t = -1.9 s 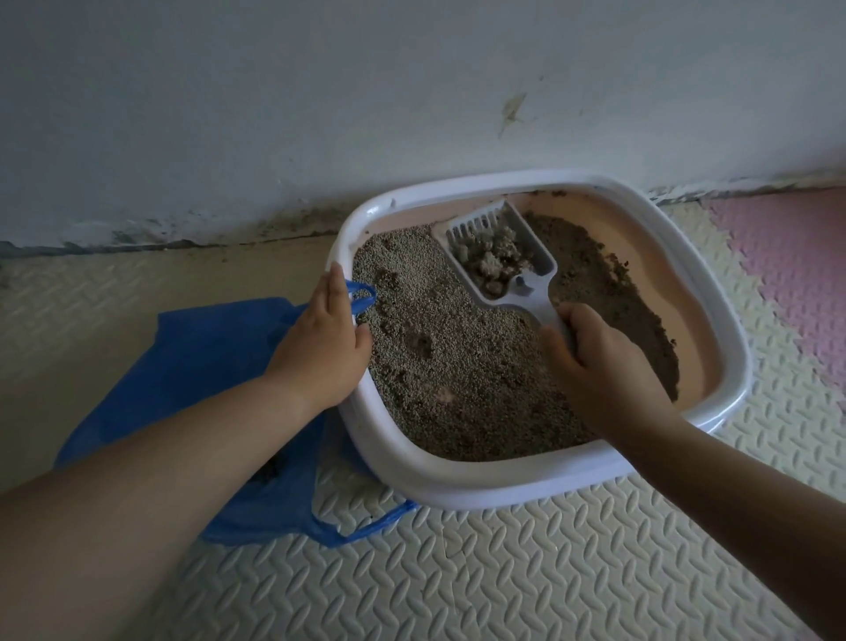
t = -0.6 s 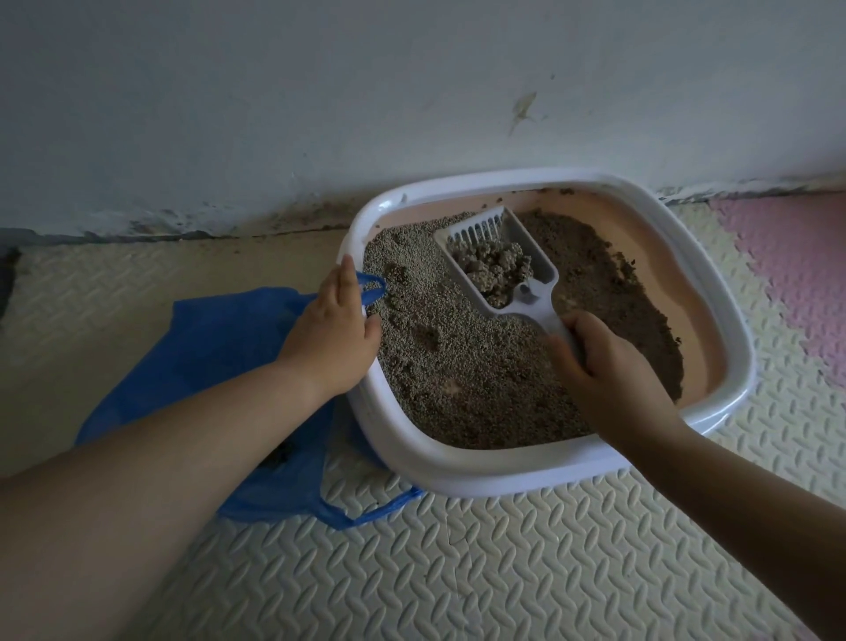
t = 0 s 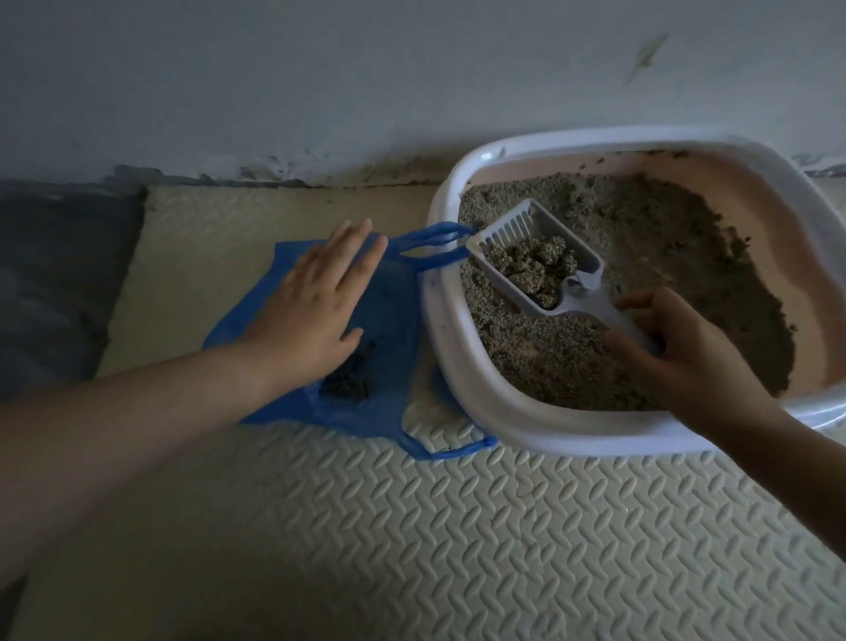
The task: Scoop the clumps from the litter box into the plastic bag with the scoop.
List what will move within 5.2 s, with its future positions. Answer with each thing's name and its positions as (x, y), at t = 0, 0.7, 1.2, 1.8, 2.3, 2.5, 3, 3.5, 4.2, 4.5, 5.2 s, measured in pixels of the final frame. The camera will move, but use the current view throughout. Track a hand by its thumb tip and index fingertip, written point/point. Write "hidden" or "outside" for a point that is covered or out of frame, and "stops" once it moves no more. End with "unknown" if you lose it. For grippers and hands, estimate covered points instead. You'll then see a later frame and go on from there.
gray slotted litter scoop: (558, 278) (408, 325) (392, 346) (335, 303) (346, 330) (370, 327) (371, 342) (373, 341) (525, 267) (610, 299) (524, 332)
blue plastic bag: (354, 346) (292, 353) (280, 349) (287, 344) (287, 344) (288, 348) (292, 347) (295, 348) (345, 349) (330, 313) (330, 313)
left hand: (362, 330)/(375, 237) (304, 284)/(301, 263) (297, 249)/(290, 265) (295, 246)/(286, 260) (295, 242)/(286, 255) (302, 255)/(293, 267) (306, 253)/(297, 264) (302, 250)/(293, 263) (367, 246)/(360, 254) (464, 280)/(452, 242) (465, 272)/(451, 211)
right hand: (601, 337)/(608, 311) (483, 344)/(464, 327) (456, 348)/(435, 337) (389, 305)/(354, 291) (425, 319)/(367, 304) (484, 314)/(414, 299) (488, 314)/(404, 307) (489, 310)/(407, 308) (591, 341)/(571, 306) (678, 323)/(653, 311) (554, 345)/(542, 363)

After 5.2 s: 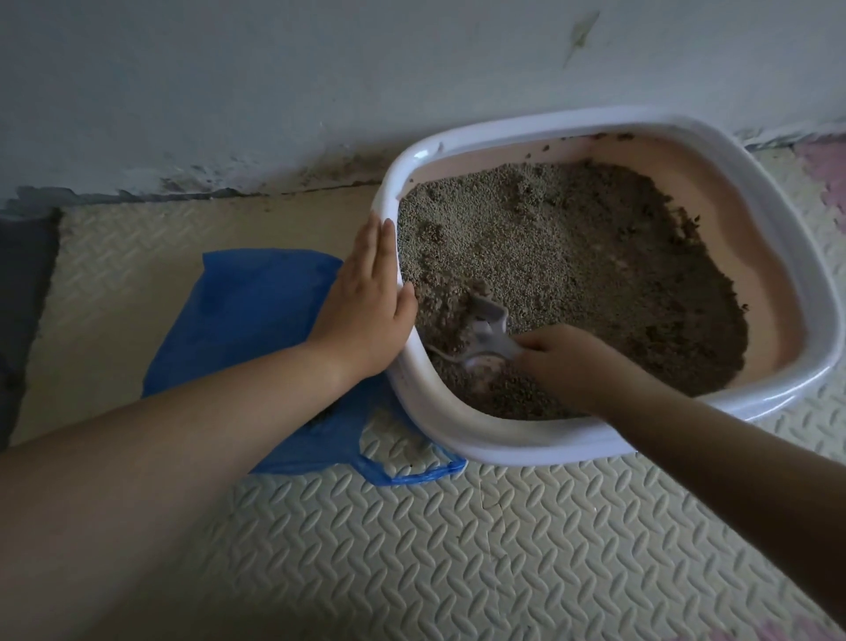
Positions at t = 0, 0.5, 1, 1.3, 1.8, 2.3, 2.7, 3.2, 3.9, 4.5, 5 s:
gray slotted litter scoop: (477, 338) (460, 245) (570, 217) (558, 232) (558, 242) (598, 238) (589, 344) (488, 265) (559, 231) (566, 233) (553, 246)
right hand: (509, 349)/(498, 369) (484, 278)/(490, 294) (598, 273)/(605, 308) (599, 289)/(603, 323) (603, 300)/(609, 332) (640, 295)/(635, 330) (638, 361)/(667, 391) (513, 296)/(517, 323) (590, 283)/(609, 324) (596, 301)/(614, 339) (582, 306)/(604, 351)

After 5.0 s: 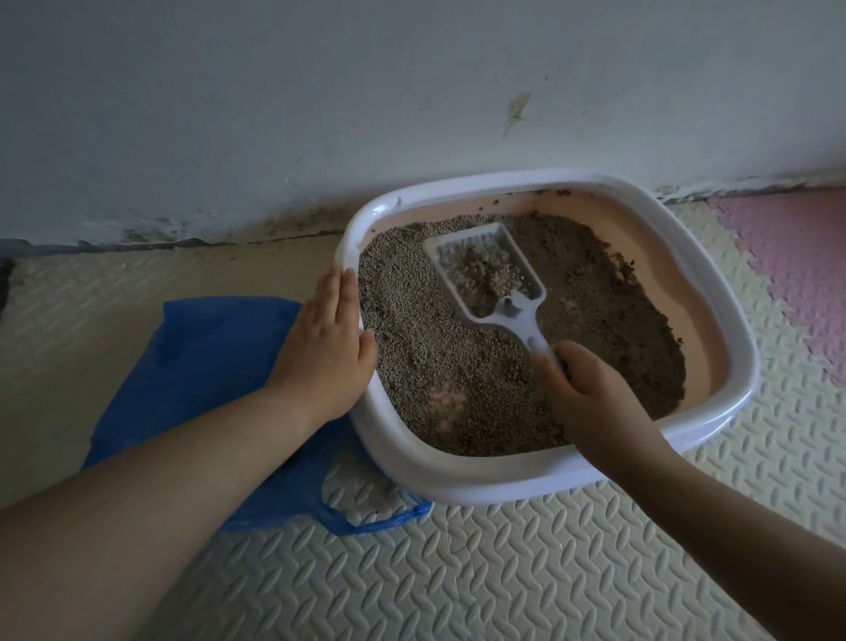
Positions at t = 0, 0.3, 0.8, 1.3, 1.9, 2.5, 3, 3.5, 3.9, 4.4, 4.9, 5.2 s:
gray slotted litter scoop: (500, 291) (512, 285) (504, 307) (513, 282) (510, 252) (536, 273) (517, 285) (500, 301) (499, 308) (498, 318) (437, 342) (411, 357)
blue plastic bag: (223, 389) (223, 389) (223, 389) (223, 389) (223, 389) (223, 389) (223, 389) (223, 389) (223, 389) (223, 389) (223, 389) (226, 428)
left hand: (369, 323)/(348, 264) (369, 323)/(348, 264) (370, 324)/(349, 263) (370, 323)/(349, 264) (370, 324)/(349, 262) (371, 323)/(350, 263) (370, 323)/(349, 266) (369, 323)/(350, 264) (369, 322)/(350, 264) (377, 323)/(351, 265) (286, 427)/(259, 341) (249, 435)/(261, 361)
right hand: (528, 345)/(552, 386) (532, 344)/(550, 384) (539, 358)/(558, 392) (547, 303)/(558, 328) (526, 287)/(539, 316) (570, 324)/(591, 355) (557, 340)/(577, 368) (549, 351)/(569, 375) (547, 357)/(567, 378) (540, 385)/(553, 382) (493, 404)/(492, 386) (467, 414)/(469, 399)

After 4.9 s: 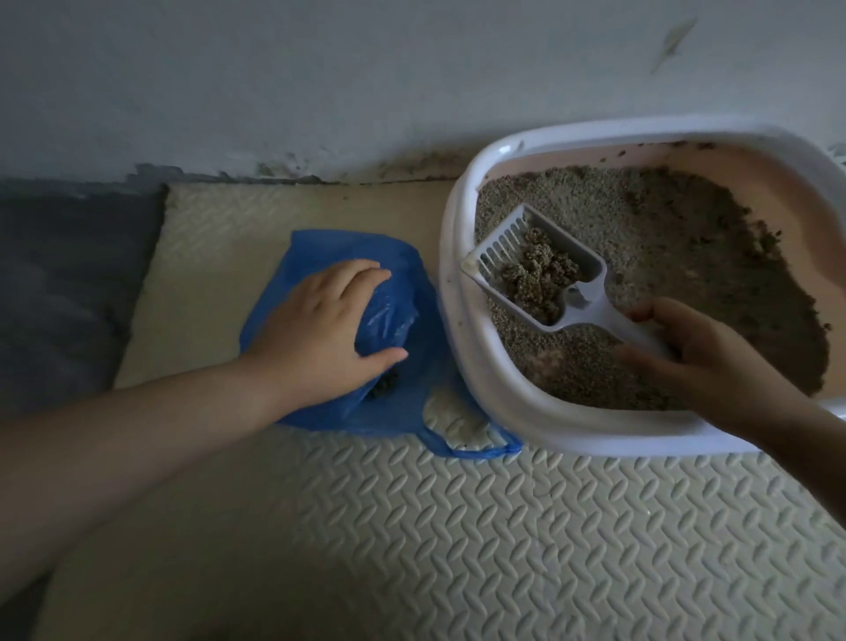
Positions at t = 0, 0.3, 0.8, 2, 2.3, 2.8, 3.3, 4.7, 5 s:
gray slotted litter scoop: (559, 287) (529, 299) (476, 308) (358, 295) (382, 304) (494, 271) (665, 313) (533, 284) (533, 275)
blue plastic bag: (377, 333) (356, 340) (315, 338) (304, 336) (307, 337) (354, 340) (355, 307) stops
left hand: (404, 350)/(383, 270) (365, 355)/(380, 290) (327, 255)/(309, 258) (309, 247)/(296, 260) (307, 243)/(298, 253) (371, 244)/(366, 231) (498, 279)/(475, 217) (494, 254)/(471, 195) (491, 252)/(470, 193)
right hand: (615, 355)/(613, 337) (582, 362)/(588, 347) (542, 365)/(539, 342) (429, 309)/(384, 278) (465, 313)/(424, 288) (587, 317)/(549, 303) (750, 317)/(723, 306) (572, 287)/(557, 286) (573, 284)/(559, 281)

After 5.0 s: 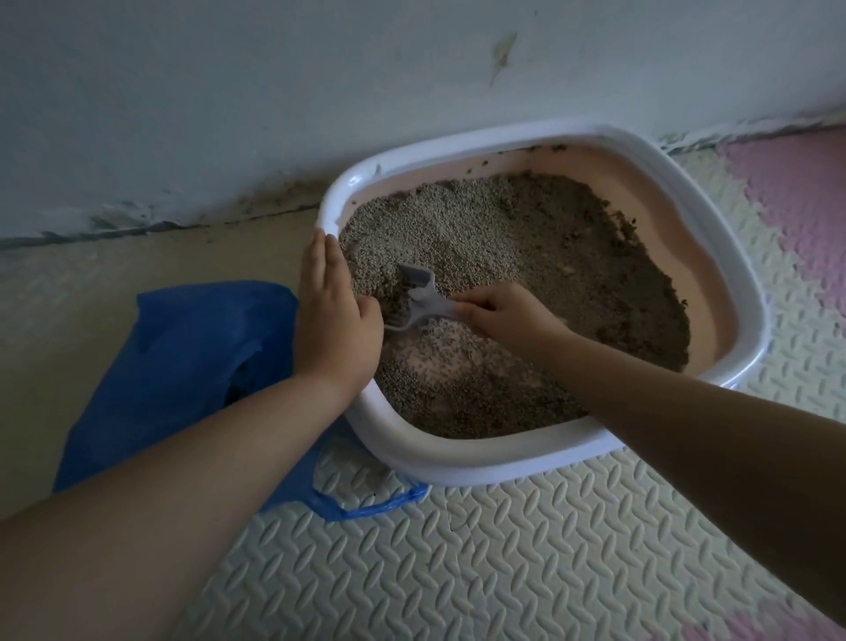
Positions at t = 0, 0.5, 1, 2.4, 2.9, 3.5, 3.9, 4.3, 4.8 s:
gray slotted litter scoop: (415, 300) (404, 240) (483, 242) (435, 235) (450, 238) (484, 236) (550, 260) (524, 226) (520, 220)
right hand: (454, 304)/(443, 302) (443, 266)/(434, 260) (531, 284)/(523, 266) (462, 269)/(447, 285) (489, 271)/(471, 277) (539, 284)/(521, 262) (595, 293)/(568, 302) (561, 255)/(555, 259) (561, 258)/(542, 244)

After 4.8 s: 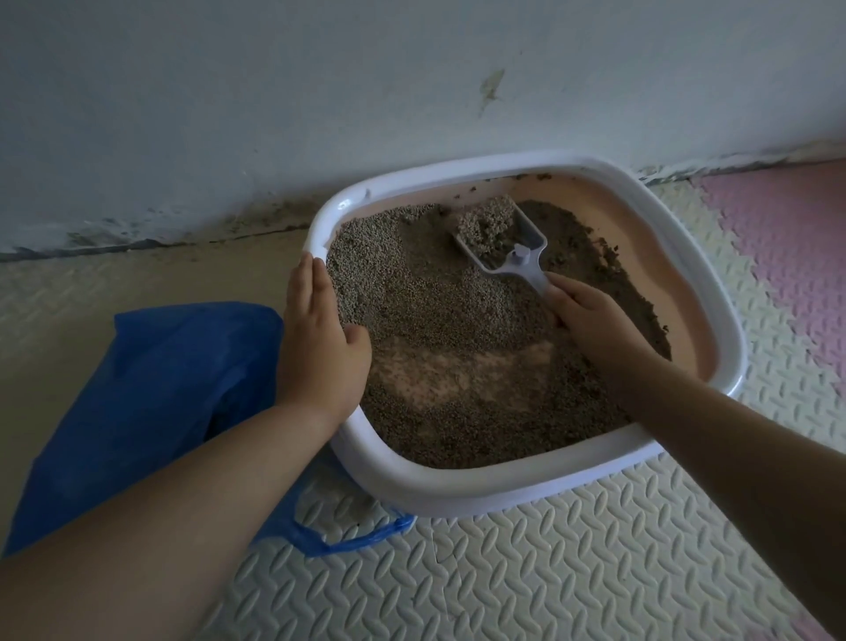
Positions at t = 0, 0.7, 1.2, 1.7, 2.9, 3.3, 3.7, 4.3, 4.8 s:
gray slotted litter scoop: (508, 247) (503, 253) (467, 264) (439, 245) (500, 245) (500, 248) (529, 259) (585, 311) (578, 281)
right hand: (547, 284)/(529, 271) (553, 302)/(540, 280) (508, 299)/(495, 321) (470, 271)/(462, 293) (541, 265)/(538, 273) (533, 283)/(513, 288) (578, 307)/(556, 292) (618, 343)/(628, 342) (621, 305)/(620, 312)

